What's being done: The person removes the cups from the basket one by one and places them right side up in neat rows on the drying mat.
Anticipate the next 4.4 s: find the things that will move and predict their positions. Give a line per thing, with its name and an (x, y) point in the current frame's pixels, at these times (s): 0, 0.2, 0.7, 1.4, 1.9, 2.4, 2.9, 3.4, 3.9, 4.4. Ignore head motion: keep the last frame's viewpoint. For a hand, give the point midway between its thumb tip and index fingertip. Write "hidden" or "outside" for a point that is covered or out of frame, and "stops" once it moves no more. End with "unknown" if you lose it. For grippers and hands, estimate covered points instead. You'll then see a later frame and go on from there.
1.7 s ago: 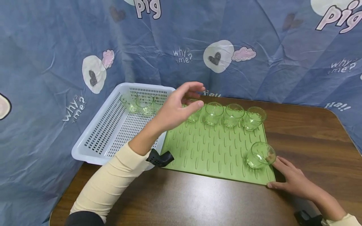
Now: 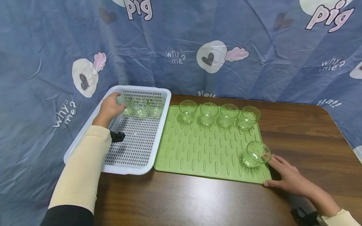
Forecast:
clear green cup: (126, 105) (126, 105) (125, 107) (126, 107) (127, 106) (124, 102) (119, 90) (132, 82) (162, 87) (198, 102)
left hand: (118, 99) (119, 101) (120, 102) (122, 105) (122, 104) (120, 99) (117, 85) (129, 76) (159, 82) (194, 100)

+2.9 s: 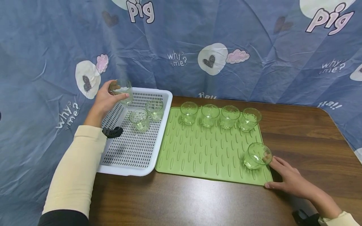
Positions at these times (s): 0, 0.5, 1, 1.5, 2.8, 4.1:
clear green cup: (122, 92) (135, 84) (165, 88) (200, 104) (227, 141) (232, 154)
left hand: (119, 87) (132, 78) (161, 83) (196, 101) (223, 140) (228, 153)

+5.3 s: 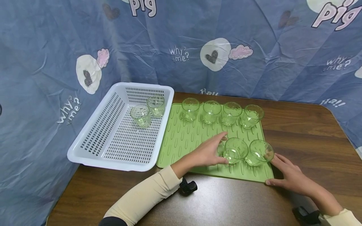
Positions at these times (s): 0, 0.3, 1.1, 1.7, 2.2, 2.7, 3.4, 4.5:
clear green cup: (141, 116) (141, 116) (141, 116) (141, 116) (141, 115) (139, 113) (138, 110) (137, 107)
left hand: (222, 145) (215, 139) (146, 105) (133, 107) (138, 112) (136, 110) (135, 106) (134, 104)

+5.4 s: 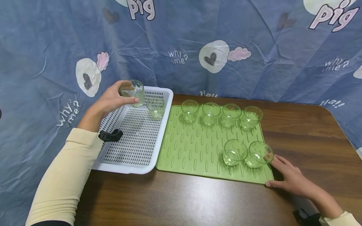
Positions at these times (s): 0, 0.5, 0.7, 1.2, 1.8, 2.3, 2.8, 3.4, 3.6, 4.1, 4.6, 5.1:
clear green cup: (132, 94) (156, 89) (166, 94) (192, 112) (206, 127) (206, 139) (207, 146) (208, 150) stops
left hand: (131, 91) (154, 86) (164, 91) (191, 111) (204, 126) (204, 137) (204, 143) (204, 148) (205, 148) (205, 148) (199, 146) (181, 135)

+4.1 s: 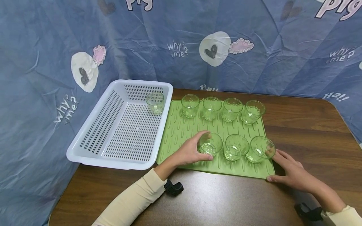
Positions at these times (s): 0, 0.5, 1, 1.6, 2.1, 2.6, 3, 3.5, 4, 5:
clear green cup: (156, 103) (156, 103) (156, 103) (156, 103) (156, 103) (156, 103) (156, 103) (155, 103) (155, 102) (147, 99)
left hand: (205, 144) (200, 142) (181, 132) (135, 89) (132, 85) (137, 97) (144, 103) (151, 101) (151, 101) (143, 95)

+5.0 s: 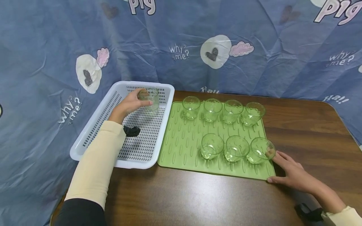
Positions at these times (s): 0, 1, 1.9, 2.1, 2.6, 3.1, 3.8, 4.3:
clear green cup: (149, 100) (163, 91) (189, 125) (188, 135) (188, 141) (186, 142) stops
left hand: (145, 97) (158, 88) (183, 124) (184, 132) (184, 139) (181, 141) (181, 141) (178, 144)

